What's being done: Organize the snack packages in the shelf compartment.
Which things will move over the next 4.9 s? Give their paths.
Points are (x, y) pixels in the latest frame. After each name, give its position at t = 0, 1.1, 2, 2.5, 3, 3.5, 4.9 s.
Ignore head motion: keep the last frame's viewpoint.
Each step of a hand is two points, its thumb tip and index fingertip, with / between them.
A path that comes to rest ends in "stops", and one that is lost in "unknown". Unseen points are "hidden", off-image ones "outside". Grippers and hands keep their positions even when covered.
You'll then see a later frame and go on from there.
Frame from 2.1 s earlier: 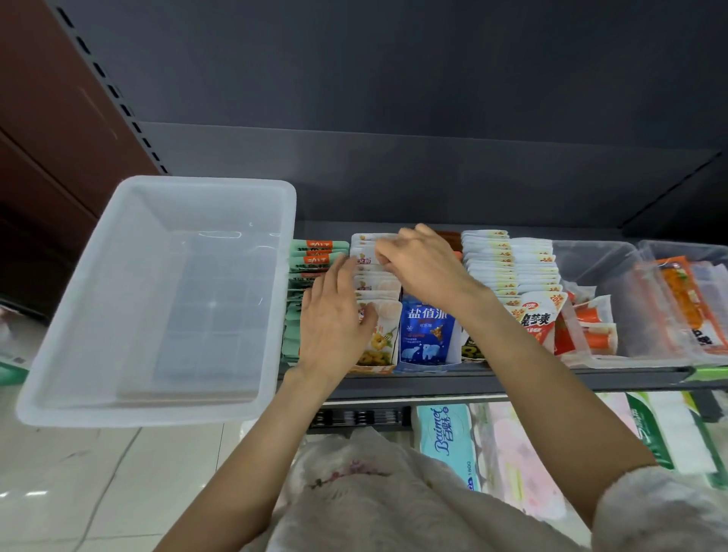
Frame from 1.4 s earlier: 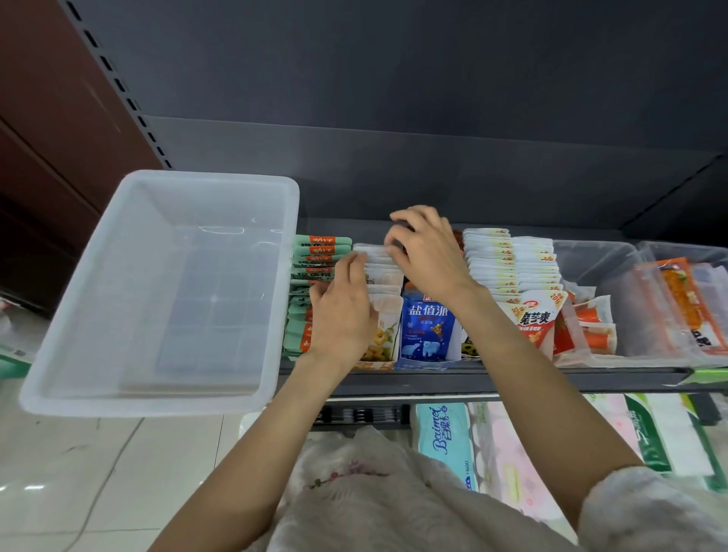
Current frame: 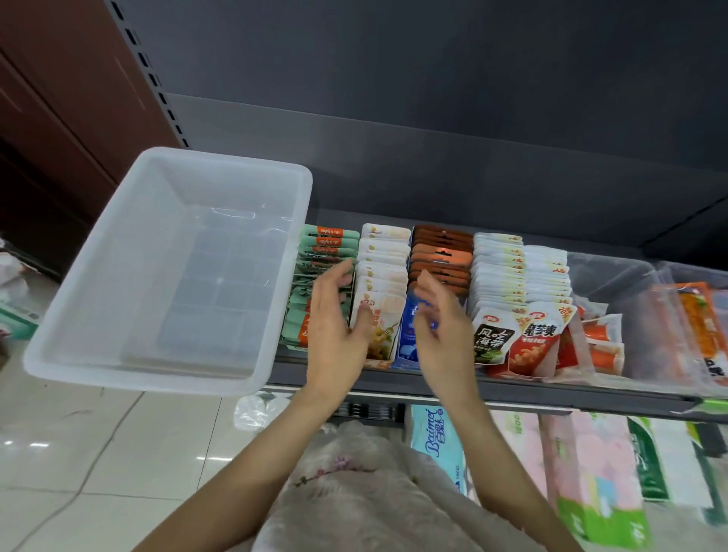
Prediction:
row of green snack packets: (313, 282) (313, 282) (313, 282) (313, 282) (313, 282) (278, 278) (256, 262)
row of white and yellow snack packets: (381, 290) (383, 292) (384, 289) (388, 284) (321, 242) stops
left hand: (365, 302)/(350, 259) (371, 296)/(357, 261) (375, 292)/(361, 253) (387, 285)/(371, 244) (330, 271)/(335, 258) (303, 314)/(300, 279) (309, 266)/(312, 227)
right hand: (417, 310)/(422, 268) (401, 296)/(412, 252) (400, 261)/(397, 224) (407, 245)/(392, 223) (386, 249)/(379, 218) (339, 241)/(331, 229) (305, 282)/(318, 246)

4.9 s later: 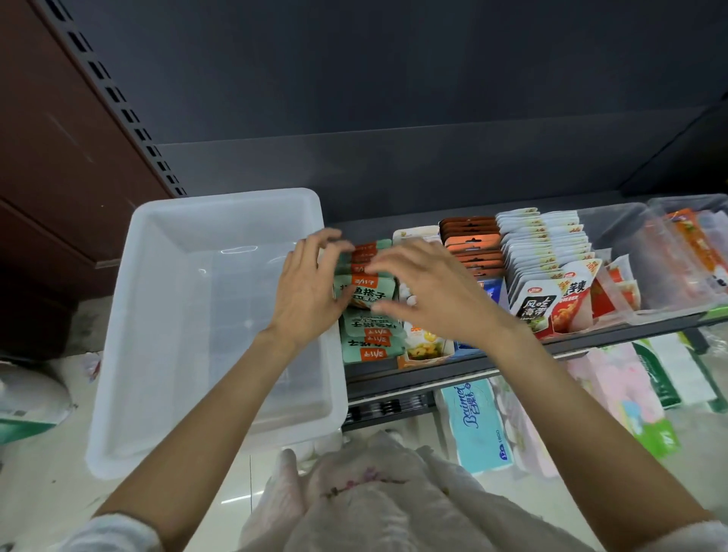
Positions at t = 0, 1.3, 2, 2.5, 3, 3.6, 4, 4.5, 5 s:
row of green snack packets: (367, 302) (364, 288) (360, 280) (361, 279) (362, 278) (364, 278) (368, 275) (365, 273) (361, 273)
left hand: (350, 286)/(346, 247) (354, 283)/(346, 280) (347, 329)/(328, 279) (337, 305)/(335, 300) (336, 291)/(335, 287) (338, 292)/(329, 296) (349, 270)/(334, 275) (345, 262)/(330, 263) (344, 262)/(330, 261)
right hand: (371, 304)/(367, 265) (383, 302)/(387, 280) (402, 302)/(381, 284) (401, 301)/(388, 281) (388, 302)/(378, 266) (391, 319)/(378, 266) (391, 333)/(370, 311) (371, 307)/(370, 296) (373, 291)/(368, 299)

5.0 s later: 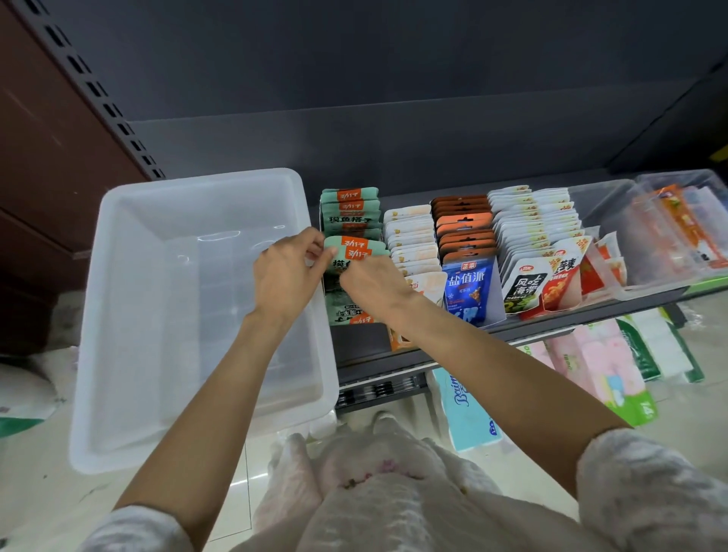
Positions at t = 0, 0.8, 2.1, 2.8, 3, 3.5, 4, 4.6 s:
row of green snack packets: (353, 253) (350, 245) (348, 238) (360, 288) (360, 287) (359, 287) (358, 286) (356, 280)
left hand: (334, 244)/(319, 242) (326, 248)/(323, 240) (330, 273)/(323, 270) (340, 311)/(340, 309) (341, 302)/(338, 302) (347, 343)/(346, 310) (334, 282)/(336, 280) (333, 319)/(327, 277)
right hand: (364, 272)/(359, 281) (366, 274)/(360, 259) (362, 258)/(366, 247) (387, 329)/(390, 289) (382, 333)/(385, 289) (387, 337)/(395, 293) (369, 324)/(398, 275) (370, 316)/(385, 278)

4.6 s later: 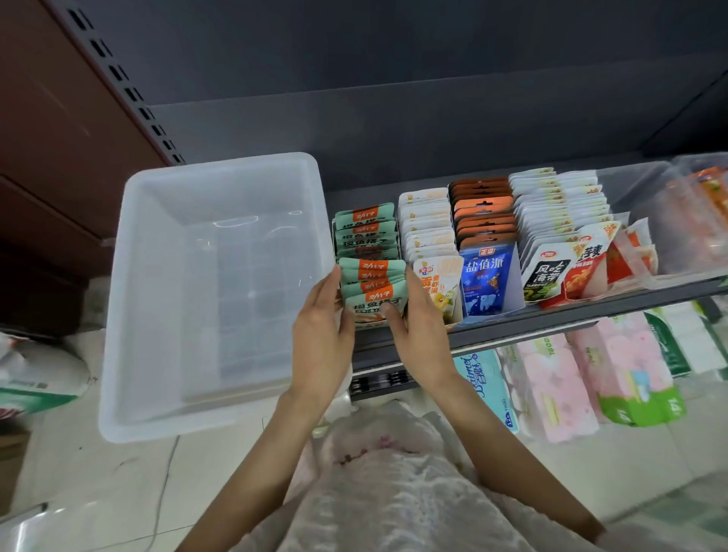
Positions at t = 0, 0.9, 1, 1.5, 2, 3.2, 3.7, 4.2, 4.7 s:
left hand: (347, 303)/(341, 261) (358, 302)/(351, 259) (357, 301)/(356, 270) (358, 304)/(352, 267) (371, 298)/(352, 246) (372, 299)/(345, 245) (373, 300)/(333, 250) (376, 304)/(340, 260) (373, 310)/(351, 286)
right hand: (384, 301)/(400, 263) (384, 258)/(378, 232) (378, 256)/(373, 229) (381, 241)/(355, 241) (372, 227)/(370, 214) (369, 227)/(376, 237) (373, 209)/(358, 212) (380, 267)/(372, 244) (372, 270)/(365, 254)

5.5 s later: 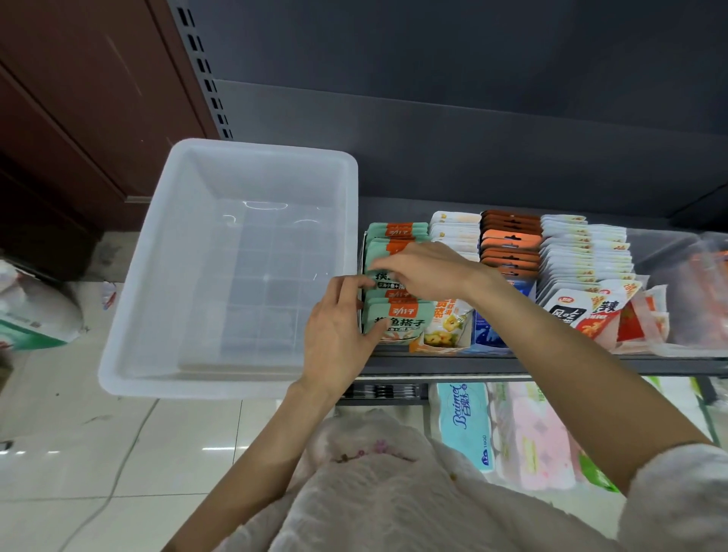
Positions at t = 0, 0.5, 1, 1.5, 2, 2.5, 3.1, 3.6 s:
left hand: (388, 320)/(370, 284) (382, 298)/(362, 256) (403, 312)/(400, 272) (406, 294)/(392, 252) (396, 289)/(377, 241) (396, 264)/(376, 224) (392, 244)/(385, 208) (392, 243)/(390, 206)
right hand: (394, 268)/(368, 273) (428, 273)/(433, 240) (405, 306)/(432, 267) (423, 287)/(443, 254) (411, 302)/(427, 260) (407, 291)/(441, 242) (406, 253)/(419, 215) (404, 255)/(413, 221)

